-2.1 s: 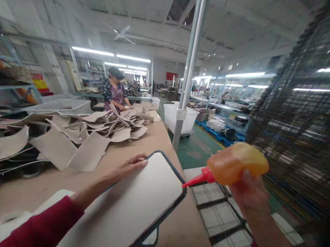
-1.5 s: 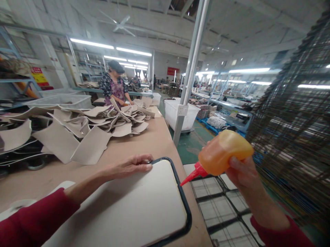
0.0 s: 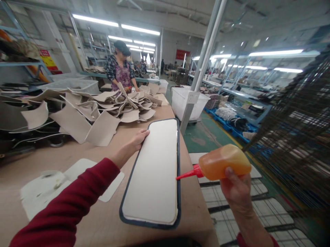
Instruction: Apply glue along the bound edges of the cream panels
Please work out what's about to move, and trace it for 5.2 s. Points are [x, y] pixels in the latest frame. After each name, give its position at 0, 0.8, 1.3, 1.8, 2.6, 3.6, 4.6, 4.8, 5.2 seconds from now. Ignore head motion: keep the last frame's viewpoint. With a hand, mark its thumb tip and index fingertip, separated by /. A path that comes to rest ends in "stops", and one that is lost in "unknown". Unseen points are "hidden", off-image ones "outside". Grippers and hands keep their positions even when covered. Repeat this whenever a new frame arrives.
amber glue bottle with red nozzle: [222, 163] [222, 173] [216, 181] [195, 176] [192, 178] [252, 176] [271, 191] [270, 191] [265, 190]
cream panel with dark bound edge: [155, 169] [153, 160] [157, 151] [160, 148] [165, 164] [150, 175] [155, 184] [155, 183] [153, 178]
left hand: [150, 132]/[151, 132] [143, 132]/[145, 130] [136, 130]/[139, 131] [144, 149]/[146, 144] [135, 161]/[131, 156] [166, 161]/[167, 162] [176, 165]/[182, 166] [176, 163]/[180, 165] [175, 160]/[179, 162]
right hand: [225, 166]/[230, 156] [224, 175]/[229, 166] [221, 179]/[225, 176] [202, 178]/[194, 173] [197, 177]/[192, 174] [262, 179]/[257, 167] [281, 198]/[283, 183] [280, 199]/[281, 185] [274, 197]/[275, 177]

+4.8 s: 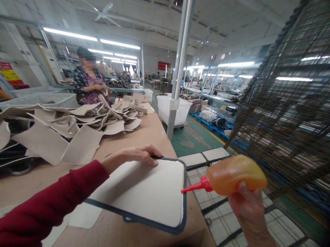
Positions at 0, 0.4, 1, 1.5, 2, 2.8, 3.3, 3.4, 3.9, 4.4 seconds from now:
amber glue bottle with red nozzle: [234, 175] [231, 175] [231, 177] [232, 177] [236, 180] [223, 172] [213, 170] [211, 170] [207, 173] [205, 175]
cream panel with dark bound edge: [140, 190] [138, 186] [137, 181] [136, 179] [136, 182] [142, 184] [140, 183] [140, 183] [142, 183] [144, 183]
left hand: [159, 166]/[164, 168] [158, 164]/[163, 165] [155, 160]/[160, 163] [154, 158]/[159, 159] [151, 155]/[157, 153] [151, 154]/[156, 152] [150, 152]/[154, 152] [150, 151]/[153, 151] [150, 148]/[152, 149] [151, 147]/[151, 148]
right hand: [239, 179]/[241, 168] [235, 179]/[237, 163] [235, 181]/[236, 165] [233, 181]/[241, 169] [235, 180]/[242, 177] [221, 171]/[229, 169] [211, 169]/[220, 167] [210, 169]/[218, 167] [205, 172]/[214, 166] [202, 177]/[209, 169]

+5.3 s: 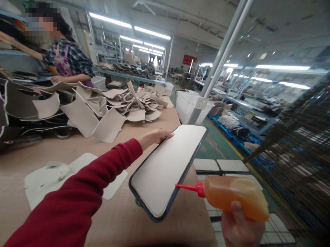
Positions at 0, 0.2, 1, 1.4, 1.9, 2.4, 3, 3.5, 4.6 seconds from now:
amber glue bottle with red nozzle: [234, 196] [232, 196] [223, 195] [284, 181] [314, 187] [305, 195] [297, 195] [276, 194] [220, 159]
cream panel with dark bound edge: [169, 167] [169, 165] [166, 153] [162, 162] [169, 173] [172, 174] [171, 178] [164, 177] [169, 173]
left hand: [175, 137]/[175, 137] [174, 135]/[174, 135] [170, 129]/[167, 128] [174, 136]/[173, 137] [181, 146]/[182, 145] [182, 148]/[184, 146] [182, 151]/[183, 148] [175, 149]/[177, 147] [174, 146]/[175, 145]
right hand: [229, 196]/[242, 190] [229, 198]/[244, 190] [229, 197]/[229, 187] [299, 182]/[285, 170] [319, 190]/[329, 182] [311, 198]/[319, 191] [301, 198]/[319, 192] [278, 194]/[294, 189] [220, 159]/[232, 156]

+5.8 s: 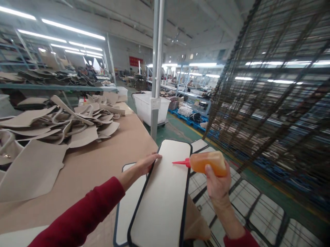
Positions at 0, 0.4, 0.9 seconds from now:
amber glue bottle with red nozzle: [206, 163] [228, 203] [265, 216]
cream panel with dark bound edge: [165, 191] [182, 197] [202, 209]
left hand: [162, 157]/[162, 155] [182, 160]/[178, 158] [200, 166]/[197, 163]
right hand: [206, 167]/[217, 158] [229, 204]/[242, 188] [273, 218]/[278, 202]

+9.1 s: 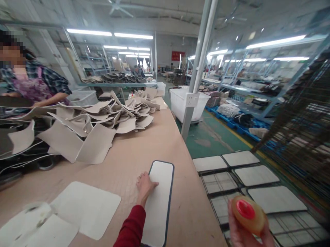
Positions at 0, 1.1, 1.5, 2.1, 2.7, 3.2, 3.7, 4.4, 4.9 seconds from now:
cream panel with dark bound edge: [157, 202] outside outside outside outside outside outside outside outside
left hand: [156, 184]/[149, 177] outside outside outside outside outside outside [250, 230]/[248, 230] [237, 216]/[236, 221]

